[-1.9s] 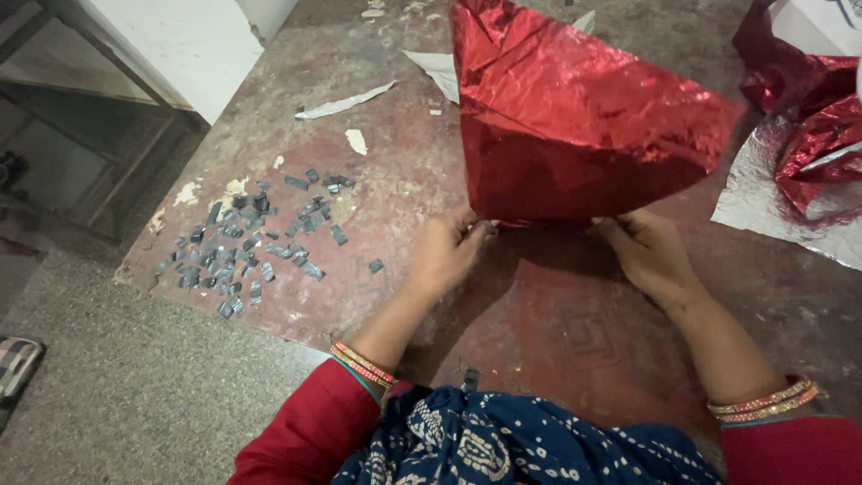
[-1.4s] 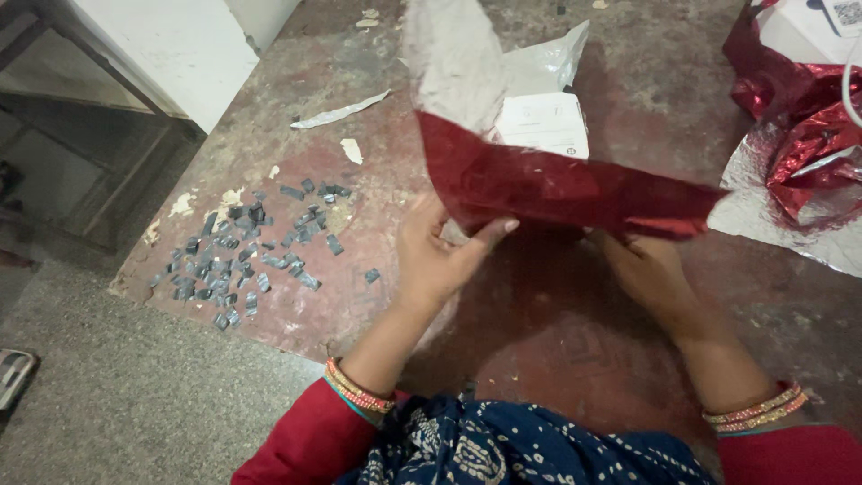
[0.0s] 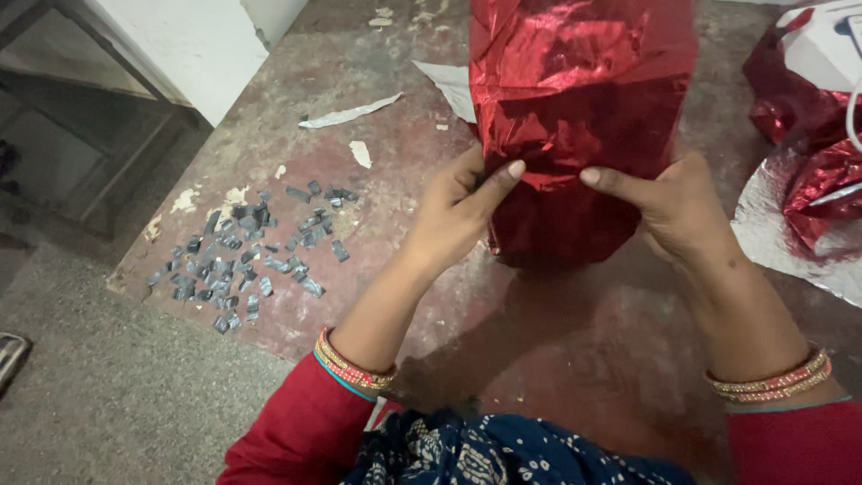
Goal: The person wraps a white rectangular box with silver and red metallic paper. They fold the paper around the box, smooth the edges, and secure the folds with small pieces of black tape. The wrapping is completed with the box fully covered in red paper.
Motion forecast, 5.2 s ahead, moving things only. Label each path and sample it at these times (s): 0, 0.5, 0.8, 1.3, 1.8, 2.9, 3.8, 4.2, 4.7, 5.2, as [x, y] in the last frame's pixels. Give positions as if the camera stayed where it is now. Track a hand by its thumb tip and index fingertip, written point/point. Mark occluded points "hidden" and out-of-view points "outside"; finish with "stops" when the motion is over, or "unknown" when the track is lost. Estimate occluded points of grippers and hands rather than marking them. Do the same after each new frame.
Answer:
red and silver metallic wrapping paper: [576, 128] [572, 131] [573, 134] [583, 126] [577, 125] [554, 154] [558, 155] [558, 157] [558, 156] [555, 148]
left hand: [519, 170]/[530, 159] [505, 257]/[493, 240] [491, 248]/[484, 243] [497, 243]/[482, 225] [501, 228]/[490, 224] [504, 126]/[497, 135] [507, 119]/[498, 94] [510, 120]/[490, 86] [494, 110]/[506, 96] [505, 114]/[505, 80]
right hand: [591, 178]/[599, 127] [584, 161]/[596, 121] [584, 156]/[592, 118] [595, 162]/[609, 117] [590, 154]/[601, 119] [575, 136]/[606, 77] [601, 110]/[615, 77] [595, 117]/[613, 78] [602, 109]/[597, 100] [599, 112]/[597, 80]

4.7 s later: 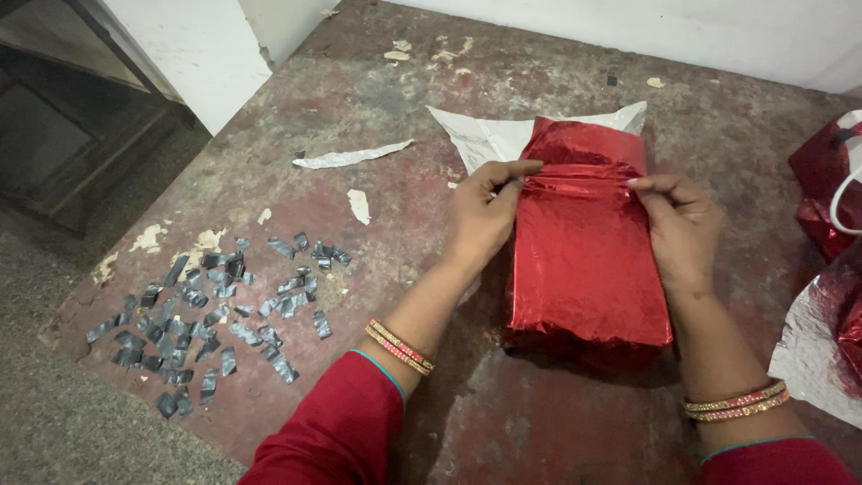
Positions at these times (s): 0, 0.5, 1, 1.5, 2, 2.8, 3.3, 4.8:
white rectangular box: [587, 276] [585, 269] [580, 273] [586, 272] [584, 275] [585, 274] [587, 270] [600, 329]
red and silver metallic wrapping paper: [587, 236] [586, 229] [581, 237] [586, 238] [584, 239] [582, 233] [584, 232] [622, 241]
left hand: [519, 178]/[535, 164] [532, 183]/[535, 145] [529, 186]/[526, 156] [536, 174]/[537, 161] [532, 181]/[530, 155] [519, 183]/[530, 182] [537, 183]/[528, 188] [579, 280]/[540, 225]
right hand: [642, 186]/[638, 175] [642, 196]/[643, 158] [643, 184]/[645, 165] [657, 178]/[655, 167] [634, 189]/[643, 170] [632, 196]/[626, 191] [624, 193]/[626, 192] [694, 276]/[698, 251]

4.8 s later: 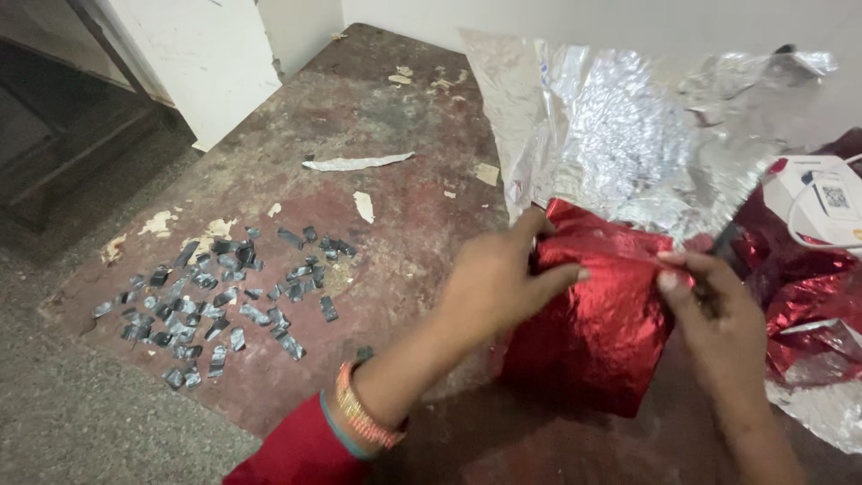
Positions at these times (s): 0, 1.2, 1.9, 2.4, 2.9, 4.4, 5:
white rectangular box: [593, 323] [601, 439] [558, 411] hidden hidden [610, 413] [615, 428]
red and silver metallic wrapping paper: [613, 249] [635, 354] [558, 366] hidden hidden [649, 275] [636, 350]
left hand: [581, 275]/[547, 231] [558, 419]/[537, 352] [519, 439]/[509, 389] [328, 344]/[322, 326] [362, 370]/[361, 357] [628, 319]/[644, 305] [670, 351]/[671, 340]
right hand: [668, 282]/[670, 264] outside [574, 442]/[586, 363] unknown

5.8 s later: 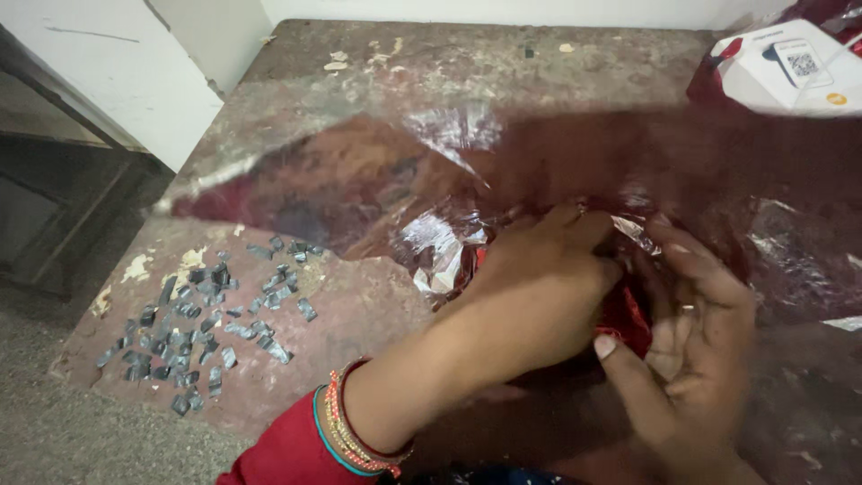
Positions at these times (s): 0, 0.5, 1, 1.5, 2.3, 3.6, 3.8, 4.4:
white rectangular box: [599, 330] [590, 334] [571, 339] [553, 330] [542, 336] [561, 359] [572, 364] [548, 344]
red and silver metallic wrapping paper: [593, 202] [607, 284] [572, 290] [592, 253] [608, 318] [564, 374] [578, 387] [605, 330]
left hand: [591, 306]/[604, 282] [563, 337]/[578, 314] [454, 298]/[441, 265] [504, 295]/[452, 224] [509, 283]/[508, 259] [488, 361]/[494, 363] [490, 355]/[506, 338] [480, 254]/[494, 226]
right hand: [603, 340]/[679, 260] [722, 354]/[797, 298] [722, 339]/[726, 308] [687, 337]/[681, 315] [627, 264]/[620, 203] [652, 420]/[611, 389] [629, 375]/[638, 321] [648, 311]/[661, 252]

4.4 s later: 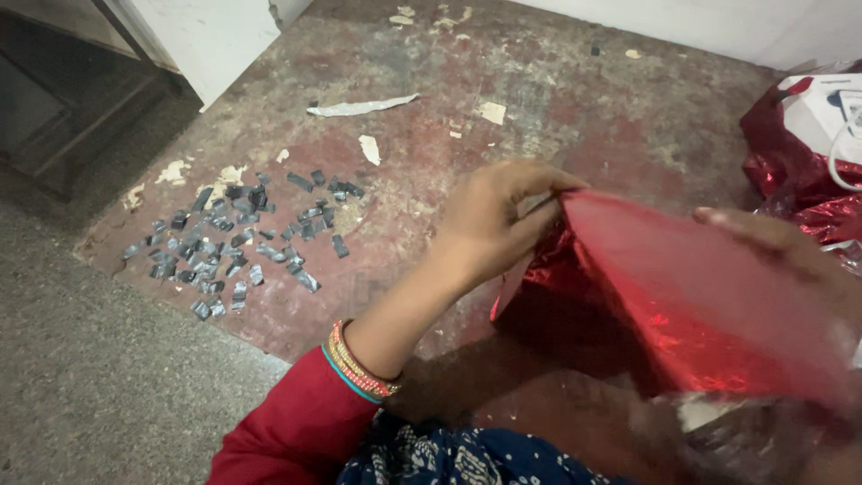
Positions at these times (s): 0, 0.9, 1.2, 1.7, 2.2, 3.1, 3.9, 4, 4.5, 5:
white rectangular box: [599, 303] [637, 293] [653, 268] [601, 280] [604, 279] [618, 305] [634, 300] [638, 302] [613, 302] [613, 299]
red and silver metallic wrapping paper: [660, 296] [678, 244] [710, 191] [672, 182] [655, 194] [616, 344] [634, 340] [638, 343] [603, 336] [600, 333]
left hand: [552, 208]/[573, 184] [610, 252]/[608, 237] [624, 267]/[631, 256] [482, 309]/[498, 296] [548, 231]/[555, 176] [549, 280]/[585, 267] [547, 276]/[595, 237] [564, 261]/[601, 249] [543, 303]/[558, 307] [547, 311]/[552, 309]
right hand: [701, 287]/[729, 233] [731, 229]/[736, 205] [728, 232]/[709, 231] [710, 251]/[710, 234] [690, 285]/[688, 263] [669, 290]/[676, 269] [696, 336]/[709, 307] [705, 332]/[718, 302] [700, 360]/[680, 341] [688, 364]/[669, 341]

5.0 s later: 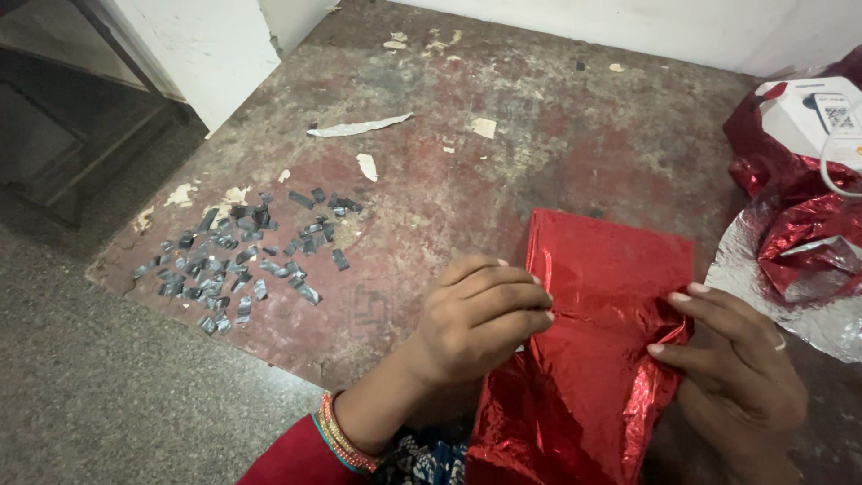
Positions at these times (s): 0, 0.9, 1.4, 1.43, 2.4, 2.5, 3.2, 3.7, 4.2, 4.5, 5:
white rectangular box: [603, 303] [583, 257] [580, 256] [579, 257] [574, 256] [574, 256] [575, 261] [575, 260] stops
red and silver metallic wrapping paper: [593, 337] [568, 323] [548, 328] [547, 329] [556, 320] [556, 320] [554, 334] [549, 330] [551, 330] stops
left hand: [538, 318]/[542, 317] [536, 206]/[547, 193] [533, 214]/[550, 180] [535, 222]/[556, 186] [533, 256]/[538, 248] [531, 260]/[537, 252] [534, 271]/[547, 245] [544, 251]/[549, 233] [537, 263]/[560, 242] [555, 299]/[579, 260] [566, 285]/[579, 253]
right hand: [684, 363]/[663, 341] [666, 229]/[655, 214] [624, 220]/[621, 202] [627, 222]/[619, 201] [623, 280]/[623, 264] [621, 280]/[622, 269] [606, 277]/[602, 244] [615, 270]/[607, 248] [614, 278]/[601, 257] [602, 286]/[596, 266] [599, 283]/[603, 258]

